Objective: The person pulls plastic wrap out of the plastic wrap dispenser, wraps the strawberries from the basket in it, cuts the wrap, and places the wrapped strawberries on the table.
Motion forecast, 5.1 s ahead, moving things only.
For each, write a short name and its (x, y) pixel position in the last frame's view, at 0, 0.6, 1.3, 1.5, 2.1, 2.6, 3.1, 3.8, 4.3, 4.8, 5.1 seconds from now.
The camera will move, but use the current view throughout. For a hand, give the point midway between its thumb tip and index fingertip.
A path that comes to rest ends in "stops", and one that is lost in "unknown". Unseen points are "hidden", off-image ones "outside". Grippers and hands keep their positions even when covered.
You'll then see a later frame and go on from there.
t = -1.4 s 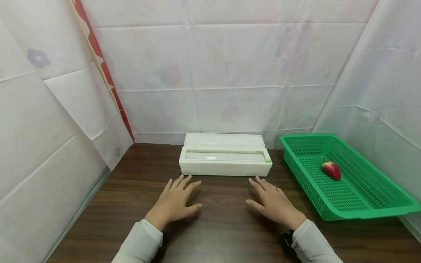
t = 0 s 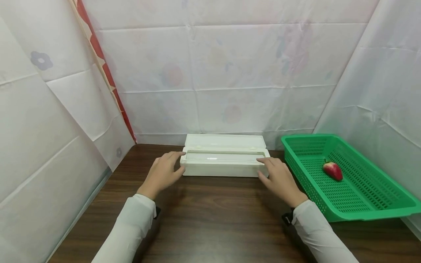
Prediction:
left hand: (178, 160) (182, 157) (186, 158) (185, 158) (185, 159) (186, 158) (185, 155) (186, 157) (187, 157) (186, 155) (185, 154)
right hand: (253, 166) (255, 162) (256, 159) (255, 158) (256, 159) (256, 159) (255, 159) (255, 160) (253, 160) (254, 157) (255, 156)

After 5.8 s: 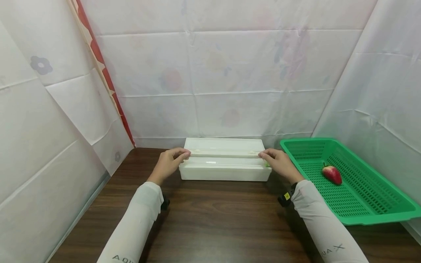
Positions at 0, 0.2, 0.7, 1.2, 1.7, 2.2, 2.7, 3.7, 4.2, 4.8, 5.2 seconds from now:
left hand: (183, 154) (183, 154) (183, 152) (183, 150) (183, 149) (183, 148) (182, 146) (182, 143) stops
right hand: (255, 155) (255, 155) (256, 152) (256, 151) (257, 150) (258, 148) (259, 146) (260, 143) stops

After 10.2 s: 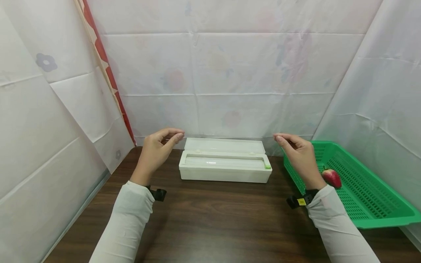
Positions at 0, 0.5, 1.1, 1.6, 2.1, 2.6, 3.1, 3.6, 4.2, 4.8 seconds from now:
right hand: (272, 137) (272, 136) (273, 135) (274, 135) (275, 135) (277, 134) (277, 135) (278, 134) stops

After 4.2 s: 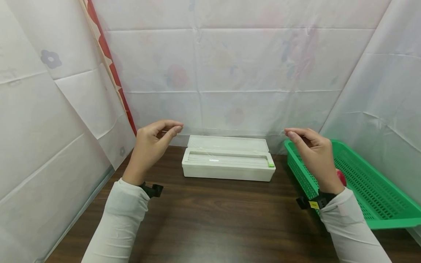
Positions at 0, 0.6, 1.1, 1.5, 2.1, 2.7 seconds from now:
right hand: (284, 133) (286, 132) (287, 130) (288, 129) (289, 128) (291, 127)

